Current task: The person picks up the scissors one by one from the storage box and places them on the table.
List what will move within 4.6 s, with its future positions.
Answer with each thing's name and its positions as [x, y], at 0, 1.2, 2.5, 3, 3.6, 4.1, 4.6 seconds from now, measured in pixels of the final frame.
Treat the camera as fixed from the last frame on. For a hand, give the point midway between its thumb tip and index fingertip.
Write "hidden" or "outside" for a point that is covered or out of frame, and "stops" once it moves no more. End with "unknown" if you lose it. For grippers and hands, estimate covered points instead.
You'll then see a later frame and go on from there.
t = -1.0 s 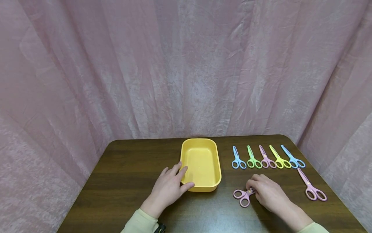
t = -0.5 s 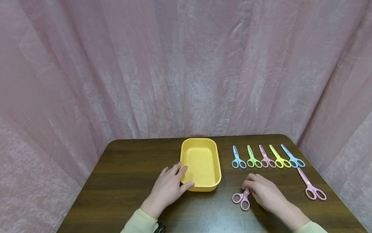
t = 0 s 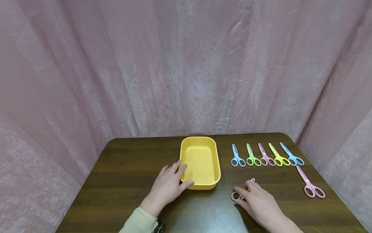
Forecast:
pink scissors: [246, 190] [254, 189] [266, 186] [278, 185] [289, 184] stops
right hand: [233, 194] [248, 202] [261, 201] [272, 199] [283, 195] [286, 193] [286, 193]

